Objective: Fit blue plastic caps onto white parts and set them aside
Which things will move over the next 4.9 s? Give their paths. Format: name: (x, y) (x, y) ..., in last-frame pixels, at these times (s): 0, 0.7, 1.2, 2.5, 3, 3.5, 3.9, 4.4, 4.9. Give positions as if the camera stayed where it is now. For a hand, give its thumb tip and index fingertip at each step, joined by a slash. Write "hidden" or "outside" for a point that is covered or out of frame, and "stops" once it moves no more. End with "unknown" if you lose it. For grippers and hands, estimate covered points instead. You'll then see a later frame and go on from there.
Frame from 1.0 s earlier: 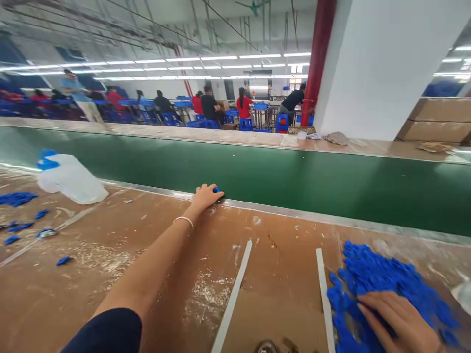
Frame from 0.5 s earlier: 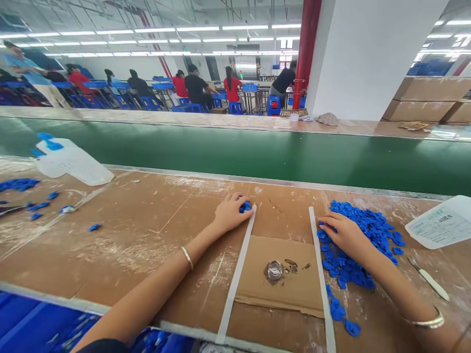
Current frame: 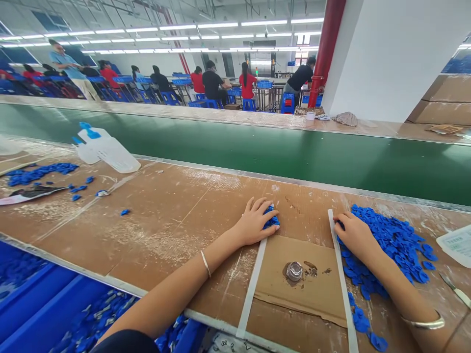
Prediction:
blue and white plastic part: hidden (283, 232) (285, 231) (285, 233) (289, 249) (287, 247) (275, 215) (246, 207) (228, 201)
blue plastic cap: hidden hidden (335, 225) (301, 263) (301, 248) hidden hidden hidden hidden
left hand: (277, 227)/(278, 214) (281, 232)/(285, 232) (289, 236)/(291, 232) (291, 238)/(289, 229) (296, 257)/(293, 241) (293, 249)/(286, 236) (276, 215)/(279, 209) (235, 201)/(239, 202) (256, 205)/(255, 203)
right hand: (339, 221)/(333, 222) (344, 220)/(334, 219) (338, 224)/(332, 224) (306, 271)/(298, 254) (306, 255)/(308, 236) (298, 267)/(288, 249) (338, 236)/(331, 233) (354, 241)/(352, 247) (343, 243)/(339, 235)

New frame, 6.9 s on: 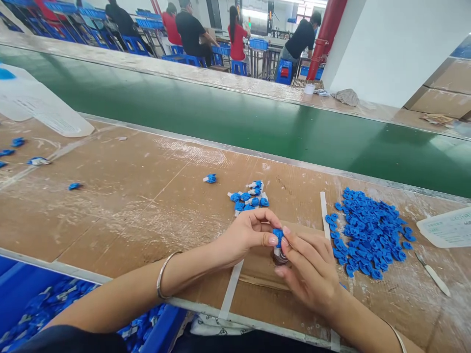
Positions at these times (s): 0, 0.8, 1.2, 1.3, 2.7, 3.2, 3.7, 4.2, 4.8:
blue and white plastic part: (277, 240) (188, 183) stops
blue and white plastic part: hidden hidden (254, 184) (253, 187) (281, 242) (280, 235) (239, 209) (197, 183) (197, 183)
blue plastic cap: hidden hidden hidden hidden hidden hidden hidden (321, 219) (308, 227)
left hand: (285, 245)/(276, 229) (232, 179)/(239, 176) (258, 187)/(262, 185) (257, 190)/(259, 189) (295, 250)/(291, 226) (286, 238)/(285, 217) (220, 180)/(223, 180) (272, 209)/(275, 205) (275, 204)/(276, 205)
right hand: (282, 265)/(278, 246) (326, 218)/(319, 219) (321, 221)/(313, 223) (321, 223)/(311, 224) (300, 243)/(303, 226) (296, 251)/(286, 229) (329, 214)/(323, 214) (322, 215)/(315, 214) (310, 233)/(303, 221)

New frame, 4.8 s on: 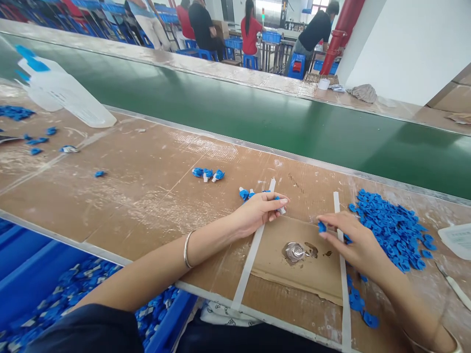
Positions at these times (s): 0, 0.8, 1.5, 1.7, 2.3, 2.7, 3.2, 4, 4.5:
blue and white plastic part: (280, 204) (299, 226) (299, 237) (297, 231) (254, 198) (223, 174) stops
blue and white plastic part: hidden hidden hidden hidden (243, 193) (245, 193) (254, 176) (287, 219) (288, 218)
left hand: (290, 202)/(290, 203) (307, 235)/(307, 208) (305, 248)/(306, 218) (302, 242)/(306, 214) (232, 176)/(237, 176) (237, 194)/(246, 195) (261, 179)/(259, 176) (295, 215)/(293, 213) (296, 220)/(295, 214)
right hand: (324, 233)/(316, 221) (325, 238)/(322, 220) (307, 249)/(302, 237) (309, 250)/(300, 226) (348, 227)/(343, 230) (344, 221)/(337, 221) (356, 226)/(351, 224) (352, 231)/(336, 226) (332, 238)/(321, 222)

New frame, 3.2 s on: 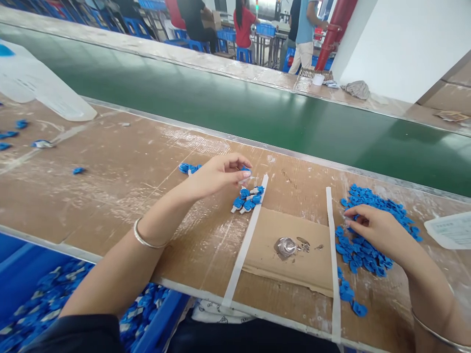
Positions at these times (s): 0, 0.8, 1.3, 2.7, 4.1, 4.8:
blue and white plastic part: (245, 172) (278, 215) (279, 214) (283, 232) (204, 176) (204, 176)
blue and white plastic part: hidden hidden hidden hidden (252, 195) (282, 226)
blue plastic cap: hidden hidden hidden hidden (327, 210) (308, 238)
left hand: (252, 175)/(250, 172) (286, 210)/(285, 209) (287, 216)/(287, 210) (292, 234)/(287, 215) (254, 198)/(260, 197) (294, 235)/(290, 214)
right hand: (347, 221)/(343, 219) (344, 225)/(328, 221) (323, 233)/(312, 218) (292, 253)/(288, 231) (326, 213)/(321, 206) (313, 245)/(313, 221)

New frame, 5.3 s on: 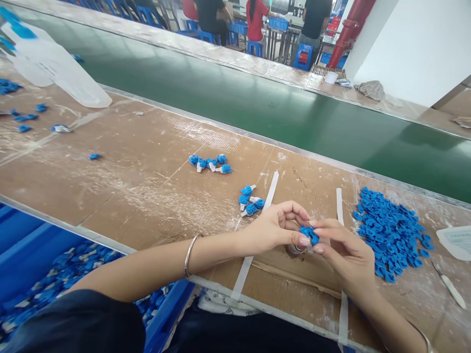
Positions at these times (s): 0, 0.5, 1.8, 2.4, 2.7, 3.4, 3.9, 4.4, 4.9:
blue and white plastic part: (306, 234) (299, 230) (225, 167) stops
blue and white plastic part: (247, 190) (247, 190) (247, 190) (247, 190) (251, 190) (282, 192) (301, 220) (305, 237) (304, 216)
blue plastic cap: hidden hidden hidden (302, 247) (312, 241) (318, 238) (325, 237) (314, 239) hidden
left hand: (315, 248)/(305, 222) (312, 236)/(302, 217) (238, 187)/(255, 196) (240, 191)/(259, 190) (246, 194)/(251, 192) (292, 202)/(292, 195) (309, 229)/(304, 218) (317, 257)/(302, 232) (307, 223)/(301, 212)
right hand: (314, 244)/(314, 235) (310, 249)/(303, 229) (343, 219)/(332, 214) (309, 254)/(295, 239) (316, 246)/(308, 229) (319, 243)/(317, 223) (329, 245)/(333, 222) (317, 248)/(321, 226) (329, 245)/(320, 221)

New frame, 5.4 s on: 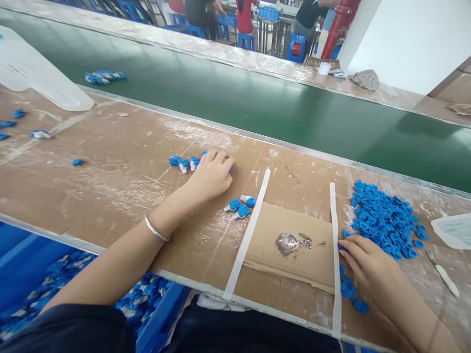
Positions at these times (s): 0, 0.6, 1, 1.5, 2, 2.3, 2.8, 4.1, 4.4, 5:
blue and white plastic part: (248, 185) (223, 167) stops
blue and white plastic part: (249, 201) (247, 204) (253, 189) (254, 189) (261, 228) (253, 238) (250, 239) hidden (226, 157) (226, 157)
blue and white plastic part: (233, 205) (233, 205) (233, 205) (233, 205) (233, 205) (233, 205) (233, 205) (233, 205) (233, 207) (261, 202)
blue plastic cap: hidden hidden hidden (304, 244) (301, 234) (288, 231) hidden hidden hidden hidden
left hand: (226, 172)/(234, 166) (251, 208)/(253, 204) (258, 196)/(257, 192) (262, 191)/(267, 185) (278, 239)/(277, 218) (277, 253)/(275, 219) (271, 249)/(270, 221) (227, 176)/(236, 175) (226, 213)/(235, 208) (261, 212)/(267, 200)
right hand: (346, 252)/(338, 245) (352, 245)/(343, 237) (347, 236)/(344, 234) (309, 251)/(306, 239) (304, 243)/(306, 228) (291, 241)/(294, 224) (275, 261)/(265, 239) (345, 224)/(337, 220) (346, 232)/(341, 223) (304, 249)/(289, 233)

